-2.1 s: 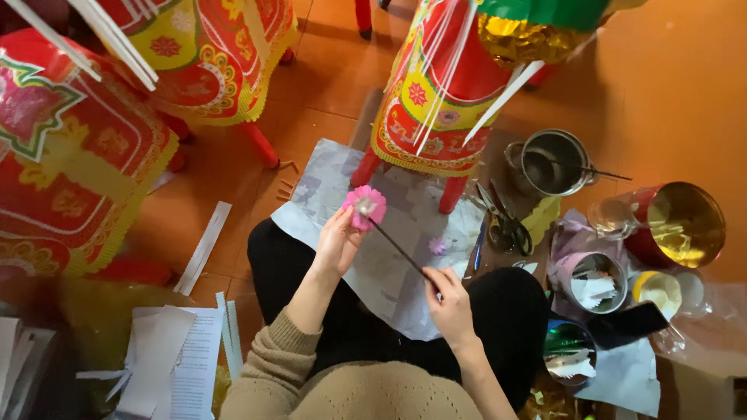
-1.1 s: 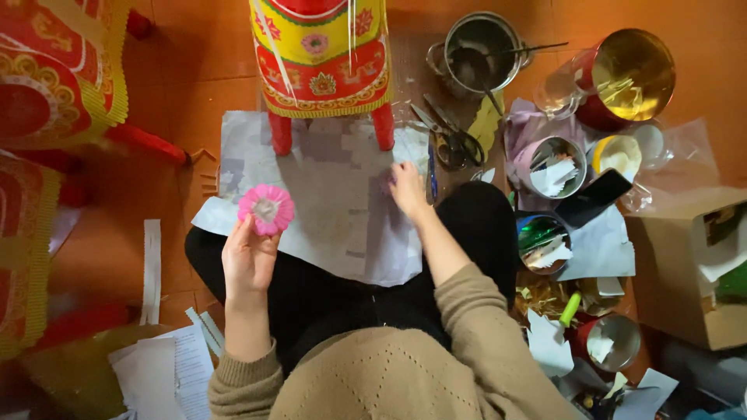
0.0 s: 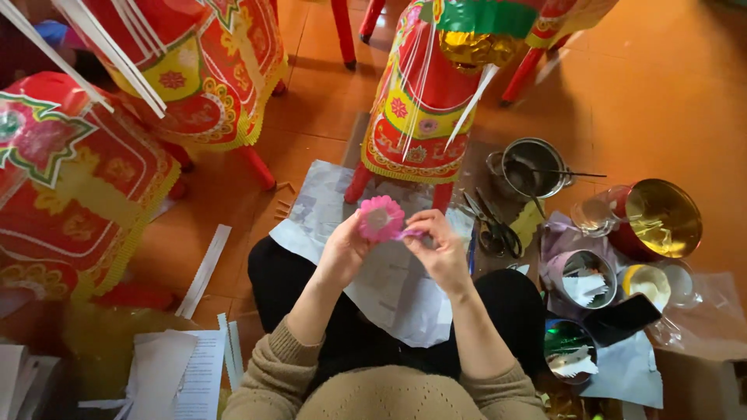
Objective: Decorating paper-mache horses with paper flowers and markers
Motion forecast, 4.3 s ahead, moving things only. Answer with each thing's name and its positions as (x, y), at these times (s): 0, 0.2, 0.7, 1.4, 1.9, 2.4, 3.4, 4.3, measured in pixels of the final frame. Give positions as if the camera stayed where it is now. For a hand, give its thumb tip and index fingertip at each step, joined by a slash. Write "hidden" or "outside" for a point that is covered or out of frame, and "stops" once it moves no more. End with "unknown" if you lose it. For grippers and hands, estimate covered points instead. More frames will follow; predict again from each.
large pink paper flower: (379, 218) (380, 218) (384, 221) (382, 219) (374, 222) (375, 221) (379, 236) (369, 193)
small lilac paper flower: (407, 233) (382, 223) (383, 218) (381, 215) (378, 222) hidden hidden hidden
left hand: (361, 209)/(376, 202) (356, 209)/(378, 205) (359, 212)/(377, 211) (377, 220)/(380, 212) (376, 220)/(370, 200) (374, 223)/(362, 187) (372, 238)/(377, 227) (357, 191)/(362, 183)
right hand: (401, 239)/(406, 233) (385, 232)/(386, 231) (375, 226)/(391, 190) (382, 216)/(386, 196) (403, 209)/(401, 199) (381, 222)/(384, 214) unknown

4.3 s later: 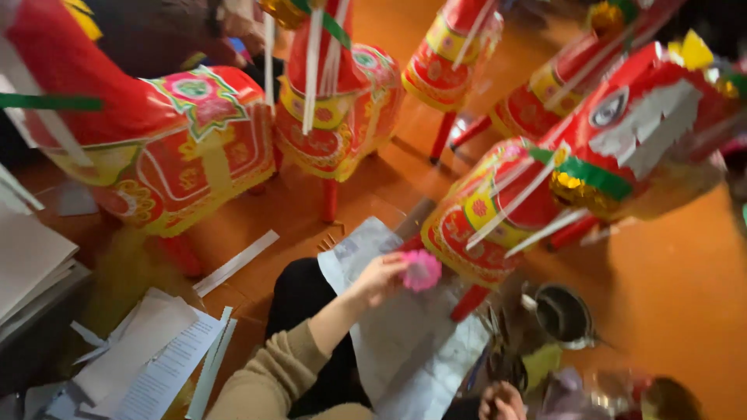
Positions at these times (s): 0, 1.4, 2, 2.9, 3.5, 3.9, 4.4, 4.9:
large pink paper flower: (420, 270) (419, 268) (450, 301) (557, 242) (646, 98) stops
dark glue stick: hidden (435, 329) (549, 340) hidden hidden hidden hidden hidden
left hand: (412, 263)/(418, 258) (413, 265)/(418, 265) (457, 292)/(463, 290) (580, 265)/(577, 250) (688, 100)/(647, 99) (684, 105)/(638, 79) (693, 106)/(643, 41) (653, 107)/(625, 51)
right hand: (497, 399)/(504, 379) (458, 375)/(458, 357) (549, 373)/(553, 370) (585, 267)/(590, 260) (700, 101)/(700, 116) (685, 103)/(697, 115) (717, 130)/outside (687, 158)/(711, 116)

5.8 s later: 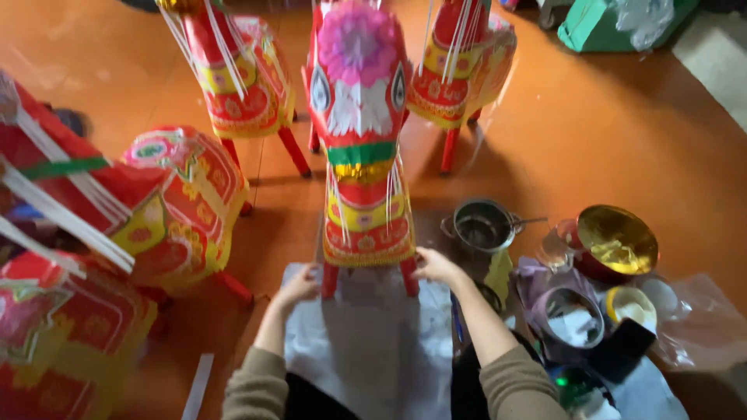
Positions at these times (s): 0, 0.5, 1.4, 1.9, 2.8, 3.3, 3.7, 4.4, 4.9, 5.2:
red paper horse: (365, 192) (365, 185) (594, 92) (574, 116) (560, 122) stops
left hand: (319, 284)/(322, 264) (330, 279)/(332, 266) (375, 332)/(364, 320) (374, 338)/(364, 325) (378, 333)/(366, 324) (315, 303)/(319, 310) (233, 298)/(231, 299) (273, 332)/(262, 322) (259, 364)/(265, 339) (249, 401)/(256, 376)
right hand: (407, 277)/(408, 254) (398, 277)/(399, 263) (556, 170)/(569, 165) (528, 174)/(537, 174) (426, 353)/(426, 347) outside outside outside (409, 400)/(405, 395) (434, 401)/(425, 398)

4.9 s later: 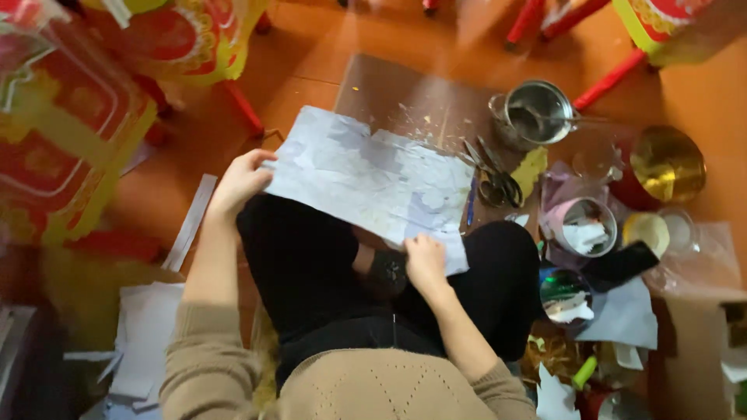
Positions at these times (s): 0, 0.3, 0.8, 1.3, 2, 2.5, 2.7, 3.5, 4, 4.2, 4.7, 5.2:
large crumpled white paper sheet: (371, 184) (371, 190) (363, 204) (362, 209) (360, 215) stops
green and white paper strips: (224, 320) (224, 320) (224, 320) (224, 320) (224, 320) (224, 320) (224, 320) (224, 320) (224, 320) (224, 320) (205, 295) (207, 294)
left hand: (271, 183)/(279, 161) (258, 213)/(267, 193) (241, 229)/(246, 215) unknown
right hand: (409, 255)/(406, 251) (437, 259)/(428, 254) (421, 280)/(423, 283) (521, 325)/(521, 332) (557, 393)/(553, 397) (584, 409)/(576, 411) (586, 405)/(580, 410) (504, 240)/(503, 240) (517, 232)/(517, 232) stops

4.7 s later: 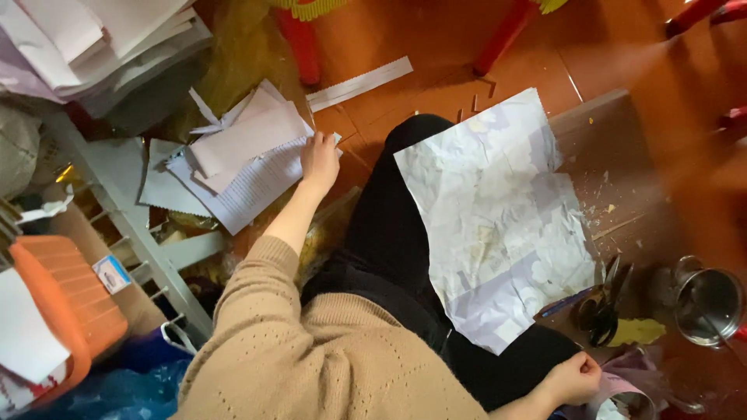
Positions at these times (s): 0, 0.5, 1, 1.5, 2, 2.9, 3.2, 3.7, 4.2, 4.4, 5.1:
green and white paper strips: (330, 149) (330, 150) (321, 175) stops
pale pink paper piece: (245, 138) (245, 138) (245, 138) (242, 144) (242, 138) (224, 143) (238, 139) (233, 148) (279, 161) stops
left hand: (332, 149)/(331, 144) (333, 152)/(328, 155) (319, 191)/(323, 180) (256, 159)/(255, 137) (250, 150)/(230, 134) (248, 145)/(252, 139) (231, 145)/(235, 142) (233, 134)/(227, 117) (375, 101)/(378, 99) (466, 118)/(463, 124) (482, 156)/(478, 150)

